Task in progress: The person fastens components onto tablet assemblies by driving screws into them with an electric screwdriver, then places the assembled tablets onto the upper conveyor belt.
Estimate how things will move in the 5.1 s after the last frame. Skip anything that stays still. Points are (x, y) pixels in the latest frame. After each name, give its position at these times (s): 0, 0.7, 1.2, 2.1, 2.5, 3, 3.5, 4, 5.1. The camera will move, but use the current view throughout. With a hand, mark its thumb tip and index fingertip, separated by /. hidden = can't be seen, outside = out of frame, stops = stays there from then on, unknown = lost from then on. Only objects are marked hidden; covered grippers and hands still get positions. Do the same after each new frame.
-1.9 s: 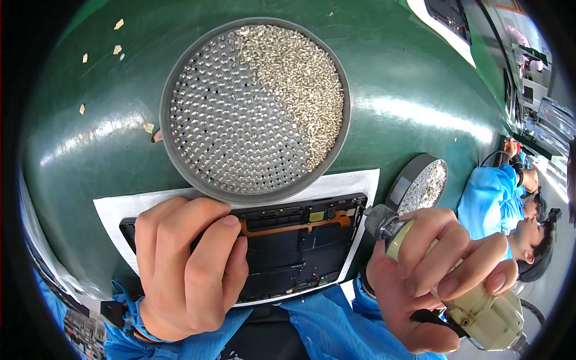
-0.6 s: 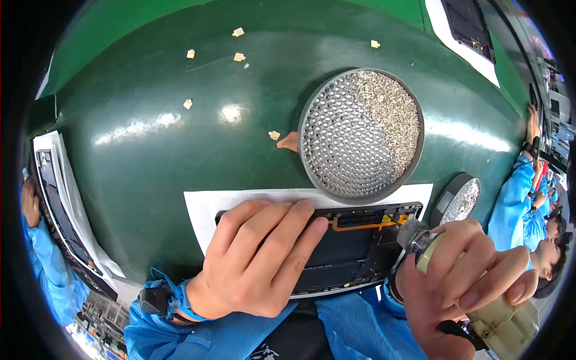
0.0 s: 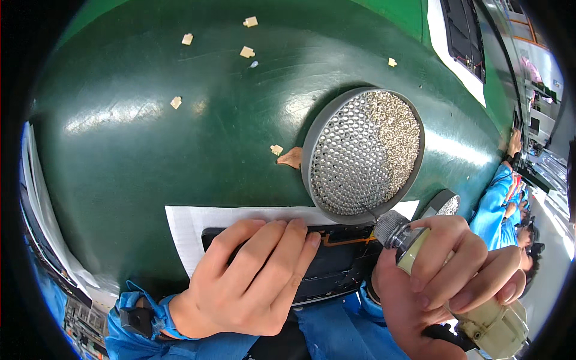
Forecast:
cream electric screwdriver: (459, 288) (451, 283) (450, 290) (421, 304) (417, 308) (459, 306) (446, 295) (407, 325) (427, 344)
black tablet assembly with white sheet: (297, 265) (297, 262) (299, 265) (320, 259) (323, 261) (326, 267) (298, 262) stops
left hand: (286, 271)/(305, 237) (290, 271)/(309, 238) (290, 273)/(311, 240) (315, 257)/(329, 236) (319, 258)/(332, 238) (308, 265)/(328, 240) (280, 271)/(307, 235) (309, 253)/(311, 232) (295, 276)/(303, 261)
right hand: outside/(531, 289) outside/(526, 289) outside/(517, 304) outside/(486, 321) outside/(484, 329) outside/(508, 314) outside/(510, 301) outside/(488, 352) outside

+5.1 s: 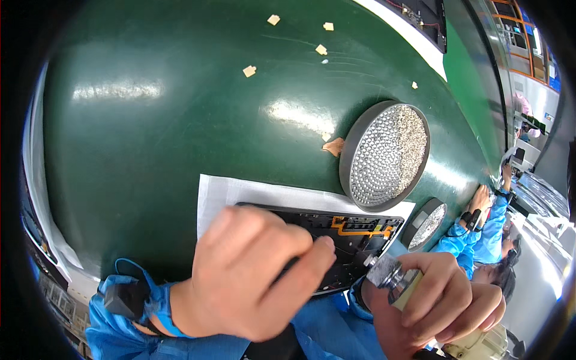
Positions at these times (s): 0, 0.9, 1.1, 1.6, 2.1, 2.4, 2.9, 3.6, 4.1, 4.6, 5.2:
cream electric screwdriver: (441, 317) (415, 344) (414, 344) (413, 341) (433, 316) (425, 292) (423, 289) (433, 321) (493, 345) stops
black tablet assembly with white sheet: (320, 247) (320, 247) (320, 247) (320, 247) (317, 253) (309, 244) (306, 244) (290, 279) (314, 254) (435, 36) hidden
black tablet assembly with white sheet: (419, 14) (419, 14) (419, 14) (419, 14) (419, 14) (419, 14) (419, 14) (419, 14) (419, 14) (419, 14) outside
left hand: (309, 263)/(328, 243) (322, 298)/(318, 280) (322, 295)/(323, 276) (325, 297)/(324, 275) (313, 273)/(318, 226) (302, 256)/(306, 207) (306, 257)/(311, 207) (298, 251)/(317, 205) (221, 236)/(200, 212) unknown
right hand: outside/(486, 335) outside outside outside/(458, 358) outside/(474, 324) outside/(500, 296) outside/(494, 298) outside/(477, 319) (364, 257)/(389, 242) (506, 145)/(473, 140) unknown

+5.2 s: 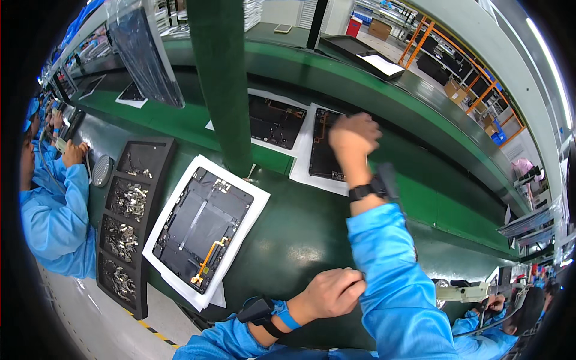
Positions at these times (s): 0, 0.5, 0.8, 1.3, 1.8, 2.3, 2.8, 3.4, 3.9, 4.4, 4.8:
cream electric screwdriver: (464, 292) (464, 292) (464, 292) (464, 292) (464, 292) (464, 292) (478, 281) (468, 294) (468, 292) (457, 310) (449, 288)
black tablet assembly with white sheet: (333, 148) (346, 137) (358, 153) (353, 296) (365, 318) (376, 307) (374, 313) (369, 317) (371, 315) (378, 313) (380, 309)
left hand: (358, 287)/(363, 282) (362, 273)/(372, 265) (356, 238)/(358, 224) (310, 315)/(314, 297) (327, 314)/(322, 301) (365, 306)/(373, 296) (371, 299)/(387, 283) (364, 296)/(379, 282) (368, 296)/(381, 281) (373, 300)/(385, 283) (374, 298)/(387, 280)
right hand: (345, 118)/(368, 121) (371, 146)/(377, 144) (392, 164)/(388, 170) (422, 327)/(428, 326) (406, 325)/(409, 330) (473, 281)/(497, 281) (470, 291)/(488, 293) (479, 298)/(484, 285) (480, 293)/(484, 283) (473, 322)/(486, 291) (448, 295)/(474, 282)

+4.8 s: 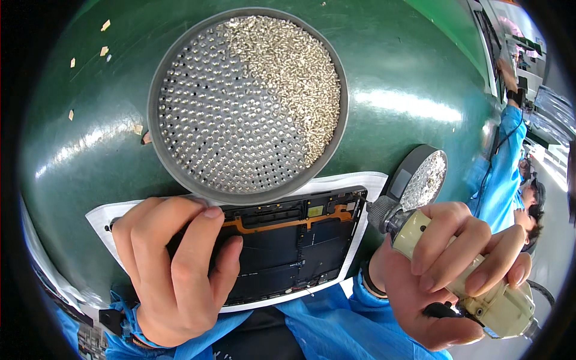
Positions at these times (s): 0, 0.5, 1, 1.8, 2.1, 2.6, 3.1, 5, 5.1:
cream electric screwdriver: (455, 270) (452, 275) (466, 309) (425, 310) (414, 300) (407, 316) (383, 337) (440, 285) (440, 285)
black tablet assembly with white sheet: (256, 249) (254, 255) (245, 266) (236, 261) (232, 260) (236, 261) stops
left hand: (220, 240)/(212, 209) (224, 245)/(218, 215) (232, 248)/(230, 229) (233, 252)/(232, 226) (225, 260)/(232, 231) (228, 259)/(235, 231) (234, 264)/(237, 230) (233, 265)/(242, 230) (233, 265)/(242, 230)
right hand: (438, 326)/(525, 266) (434, 349)/(520, 269) outside/(523, 323) unknown

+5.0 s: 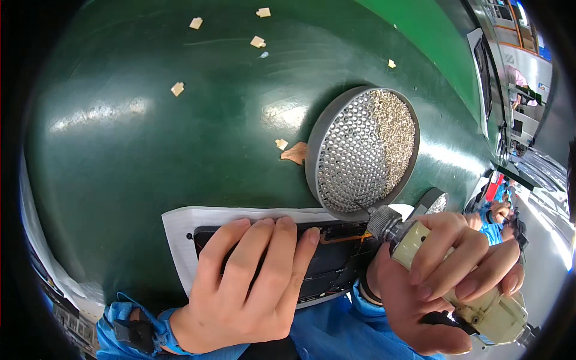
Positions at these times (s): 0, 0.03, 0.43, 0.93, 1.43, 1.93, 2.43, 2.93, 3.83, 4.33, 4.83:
cream electric screwdriver: (450, 279) (450, 279) (448, 281) (450, 283) (428, 307) (427, 299) (425, 301) (462, 309) (519, 322) stops
black tablet assembly with white sheet: (297, 264) (298, 264) (301, 263) (302, 263) (303, 262) (304, 260) (305, 258) (297, 281) hidden hidden hidden
black tablet assembly with white sheet: (484, 72) (484, 72) (484, 72) (484, 72) (484, 72) (484, 72) (484, 72) (484, 72) (484, 72) (484, 72) (453, 49)
left hand: (284, 268)/(305, 236) (285, 268)/(305, 236) (287, 266)/(306, 236) (291, 264)/(306, 234) (301, 254)/(304, 238) (307, 254)/(309, 240) (301, 251)/(300, 241) (238, 278)/(236, 247) unknown
right hand: (446, 326)/(511, 272) (446, 325)/(511, 272) (452, 318)/(513, 272) outside/(532, 288) outside/(511, 334) outside/(509, 331) outside/(499, 348) outside/(510, 333) (494, 190)/(480, 188) unknown

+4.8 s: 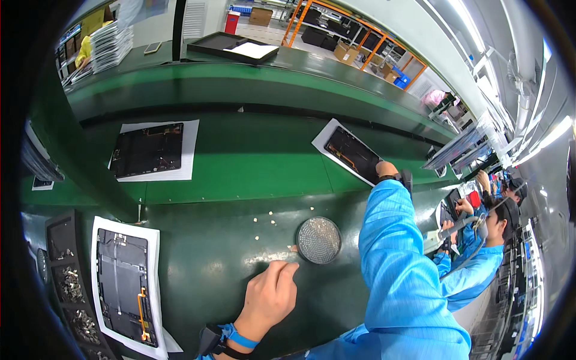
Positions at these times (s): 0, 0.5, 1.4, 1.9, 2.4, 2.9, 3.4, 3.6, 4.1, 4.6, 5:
cream electric screwdriver: (434, 239) (434, 239) (434, 239) (434, 239) (434, 239) (416, 239) (414, 251) (411, 249) (408, 245) (388, 252) (371, 244)
black tablet assembly with white sheet: (354, 156) (331, 140) (286, 332) (312, 309) (316, 299) (321, 299) (318, 307) (316, 310) (315, 309) (318, 304) (321, 307)
left hand: (293, 277)/(300, 264) (300, 271)/(299, 257) outside/(237, 334) (262, 311)/(254, 294) (280, 307)/(282, 291) (316, 290)/(322, 267) (314, 289)/(315, 269) (311, 290)/(314, 270) (311, 290)/(314, 270) (318, 291)/(320, 270) (319, 294)/(323, 271)
right hand: (385, 164)/(387, 165) (353, 151)/(351, 149) outside (355, 290)/(362, 291) (395, 244)/(415, 236) (432, 252)/(447, 242) (434, 269)/(433, 251) (429, 269)/(429, 247) (423, 263)/(426, 241) (413, 259)/(415, 242) (384, 261)/(408, 236)

